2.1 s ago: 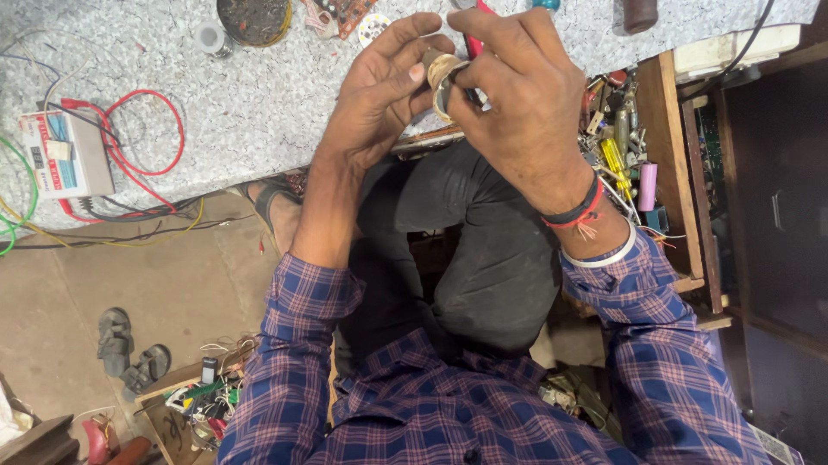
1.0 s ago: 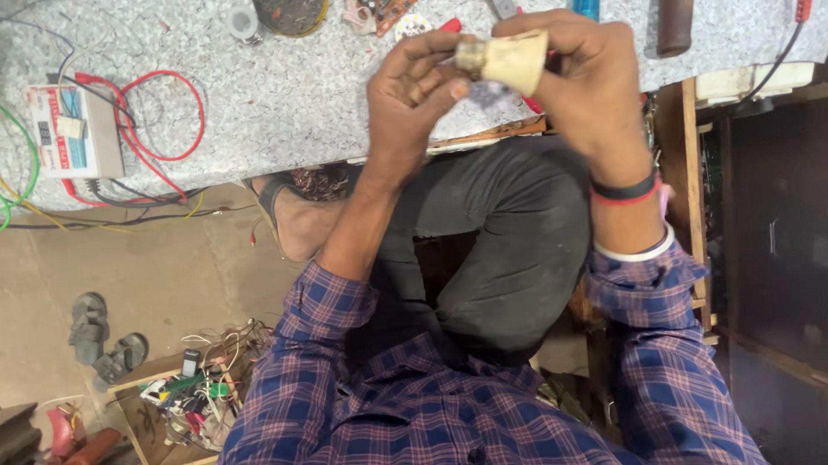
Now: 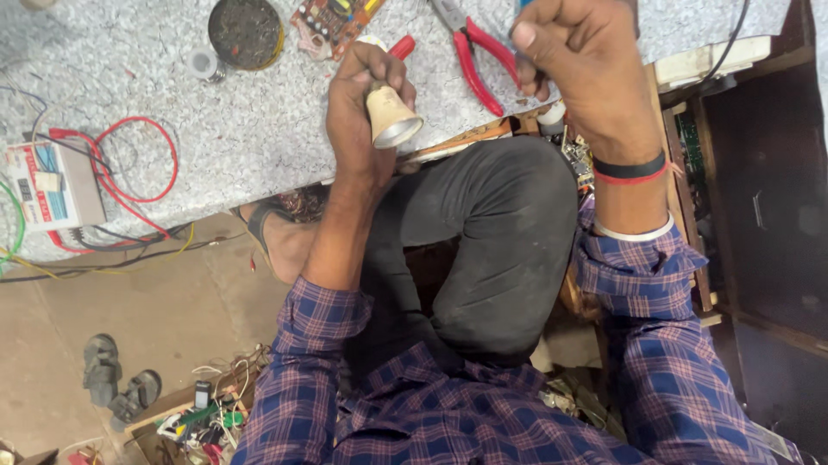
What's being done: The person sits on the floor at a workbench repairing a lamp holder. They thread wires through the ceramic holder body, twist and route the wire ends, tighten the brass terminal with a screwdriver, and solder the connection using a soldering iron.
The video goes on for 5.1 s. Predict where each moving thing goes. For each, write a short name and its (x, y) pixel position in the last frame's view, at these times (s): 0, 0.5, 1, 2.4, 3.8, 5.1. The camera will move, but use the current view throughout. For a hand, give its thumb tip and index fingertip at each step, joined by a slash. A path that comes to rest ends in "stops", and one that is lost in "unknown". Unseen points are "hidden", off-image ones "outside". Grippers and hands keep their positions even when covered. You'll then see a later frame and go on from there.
cream lamp holder with metal cap: (389, 114) (444, 102) (435, 86) (419, 79) (427, 96) (420, 97)
thin blue wire: hidden (496, 59) (476, 42) (486, 6) (476, 34) (476, 24)
left hand: (364, 70)/(382, 72) (480, 72)/(457, 81) (458, 39)/(444, 60) (440, 33)/(439, 36) (459, 63)/(460, 53) (452, 56)/(448, 59)
right hand: (522, 33)/(523, 54) (505, 54)/(513, 53) (483, 63)/(484, 35) (503, 13)/(506, 8) (473, 39)/(472, 25) (476, 26)/(473, 10)

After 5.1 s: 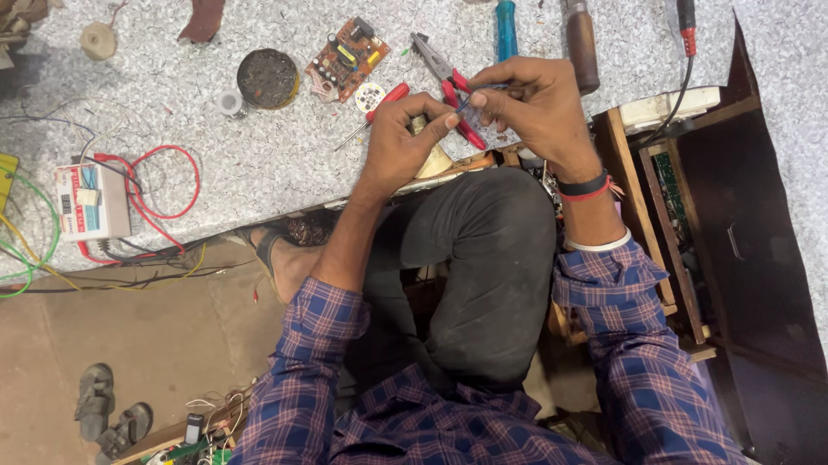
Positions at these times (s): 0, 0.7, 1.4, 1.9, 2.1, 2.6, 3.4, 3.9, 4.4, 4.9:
cream lamp holder with metal cap: (428, 152) (429, 153) (429, 155) (426, 153) (426, 154) (428, 144) (430, 95) (439, 123) (436, 125) (444, 124)
thin blue wire: (476, 96) (478, 104) (484, 100) (482, 99) (479, 100) (465, 96) (485, 91) (457, 119) (448, 126) (465, 128)
left hand: (456, 120)/(453, 122) (456, 124)/(453, 122) (458, 122)/(455, 117) (450, 113)/(449, 111) (450, 112)/(449, 110) (445, 106)/(447, 107) (397, 86)/(420, 60) (407, 93)/(436, 73) (405, 89)/(441, 78) (416, 81)/(455, 81)
right hand: (477, 98)/(473, 85) (499, 60)/(489, 88) (486, 107)/(479, 91) (479, 105)/(476, 95) (475, 109)/(470, 92) (473, 98)/(472, 87) (492, 96)/(498, 82) (471, 122)/(471, 117) (470, 133)/(466, 123) (481, 125)/(473, 117)

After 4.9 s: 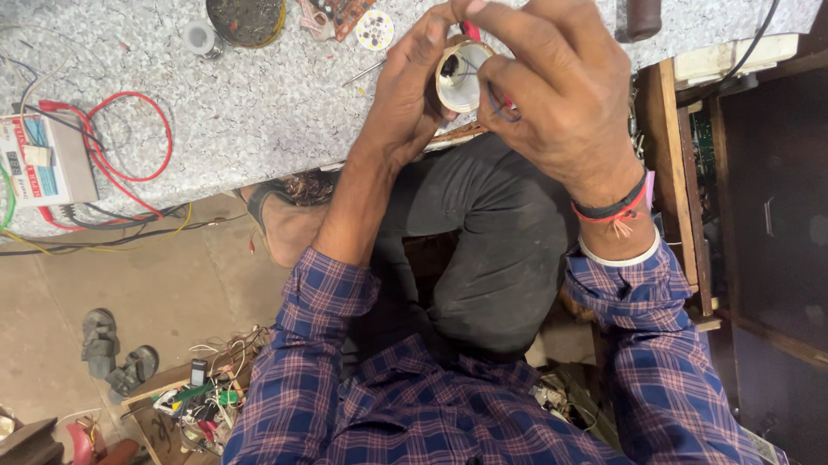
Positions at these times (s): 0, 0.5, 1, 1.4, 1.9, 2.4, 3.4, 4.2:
cream lamp holder with metal cap: (462, 78) (466, 81) (445, 115) (453, 116) (452, 116) (455, 115) (465, 113) (465, 114)
thin blue wire: (489, 88) (486, 92) (509, 36) (516, 38) (481, 49) outside outside (497, 37)
left hand: (430, 21)/(478, 21) (433, 25)/(477, 8) (458, 51)/(473, 45) (466, 58)/(467, 69) (467, 56)/(465, 69) (470, 59)/(464, 71) (478, 59)/(474, 64) (481, 59)/(480, 58)
right hand: (509, 83)/(501, 74) (497, 88)/(502, 84) (523, 40)/(528, 33) (550, 21)/(564, 54) (491, 73)/(490, 54) (496, 45)/(498, 38) (507, 32)/(493, 34) (497, 47)/(503, 44)

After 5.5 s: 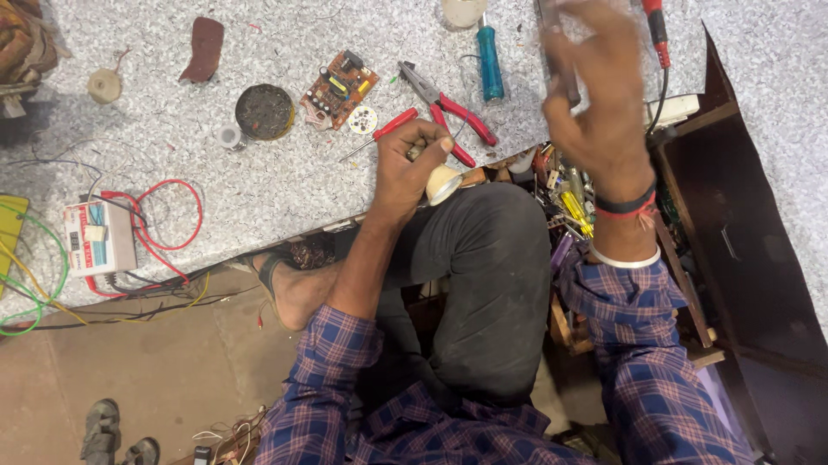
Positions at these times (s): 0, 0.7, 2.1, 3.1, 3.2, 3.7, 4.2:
cream lamp holder with metal cap: (436, 177) (433, 178) (413, 153) (417, 160) (418, 159) (421, 158) (423, 151)
thin blue wire: (459, 129) (473, 128) (419, 153) (412, 151) (410, 150) (422, 157) (421, 143)
left hand: (449, 144)/(448, 145) (440, 140)/(441, 143) (378, 117)/(408, 124) (388, 118)/(416, 122) (389, 116)/(415, 119) (395, 109)/(422, 119) (397, 108)/(424, 122)
right hand: (558, 76)/(541, 36) (488, 132)/(489, 121) (425, 159)/(427, 156) (419, 157)/(416, 154) (417, 159)/(418, 154) (434, 159)/(428, 155) (438, 150)/(432, 144)

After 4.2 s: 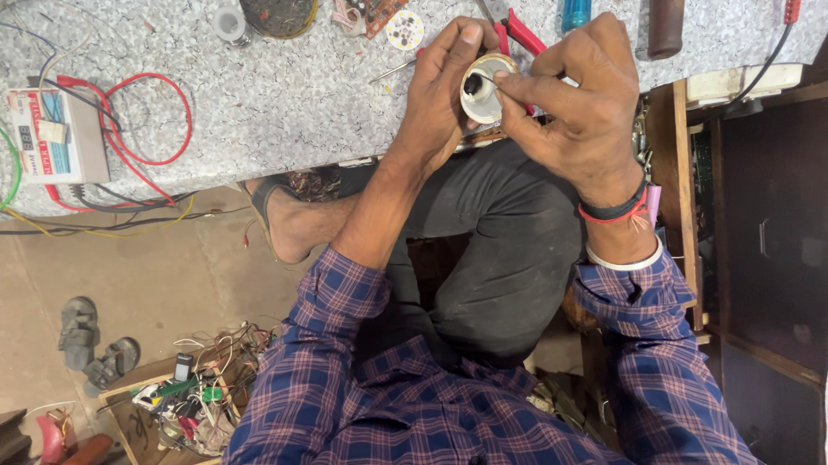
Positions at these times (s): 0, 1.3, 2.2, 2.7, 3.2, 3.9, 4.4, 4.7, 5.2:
thin blue wire: (492, 80) (494, 90) (513, 83) (493, 88) (521, 104) (500, 75) stops
left hand: (467, 26)/(494, 51) (476, 30)/(492, 48) (481, 36)/(491, 51) (459, 34)/(482, 32) (466, 46)/(479, 35) (459, 35)/(480, 29) (460, 33)/(478, 42) (467, 35)/(479, 47) (472, 35)/(487, 50)
right hand: (510, 92)/(508, 85) (512, 98)/(515, 98) (522, 92)/(529, 88) (517, 108)/(512, 97) (514, 91)/(521, 84) (517, 90)/(523, 86) (513, 86)/(521, 87) (516, 86)/(518, 80) (514, 83)/(520, 88)

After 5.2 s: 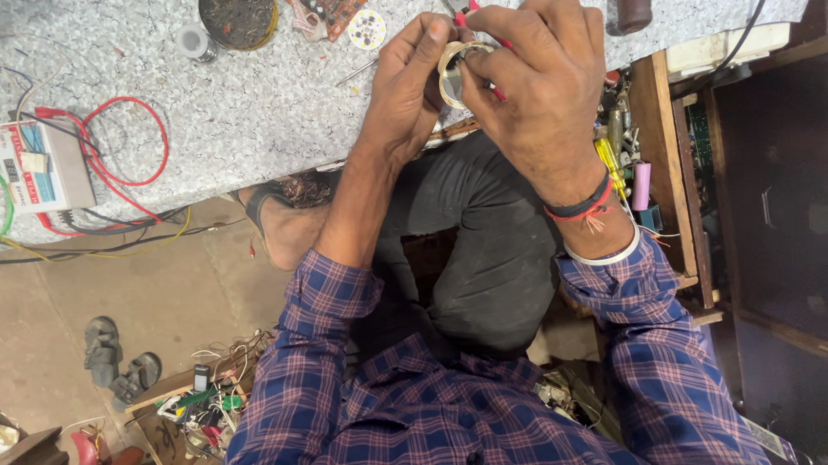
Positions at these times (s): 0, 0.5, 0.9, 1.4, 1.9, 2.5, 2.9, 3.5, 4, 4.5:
cream lamp holder with metal cap: (462, 74) (466, 74) (501, 24) (524, 38) (428, 96) (432, 80) (450, 107) (477, 123) (480, 95) (492, 82)
thin blue wire: (466, 59) (495, 89) (502, 71) (512, 47) (522, 22) (517, 45) (521, 70) (590, 94) (581, 18) (540, 32)
left hand: (434, 24)/(452, 39) (435, 29)/(455, 41) (469, 46)/outside (502, 64)/(477, 20) (442, 39)/(454, 37) (479, 56)/(473, 45) (481, 70)/(481, 73) (500, 77)/(495, 88) (516, 52)/(509, 48) (531, 36)/(518, 32)
right hand: (477, 69)/(483, 73) (475, 68)/(486, 74) (496, 31)/(505, 18) (518, 39)/(513, 17) (540, 25)/(553, 13) (548, 45)/(553, 29) (575, 66)/(535, 70) (527, 80)/(532, 55) (539, 28)/(542, 28) (560, 9)/(555, 23)

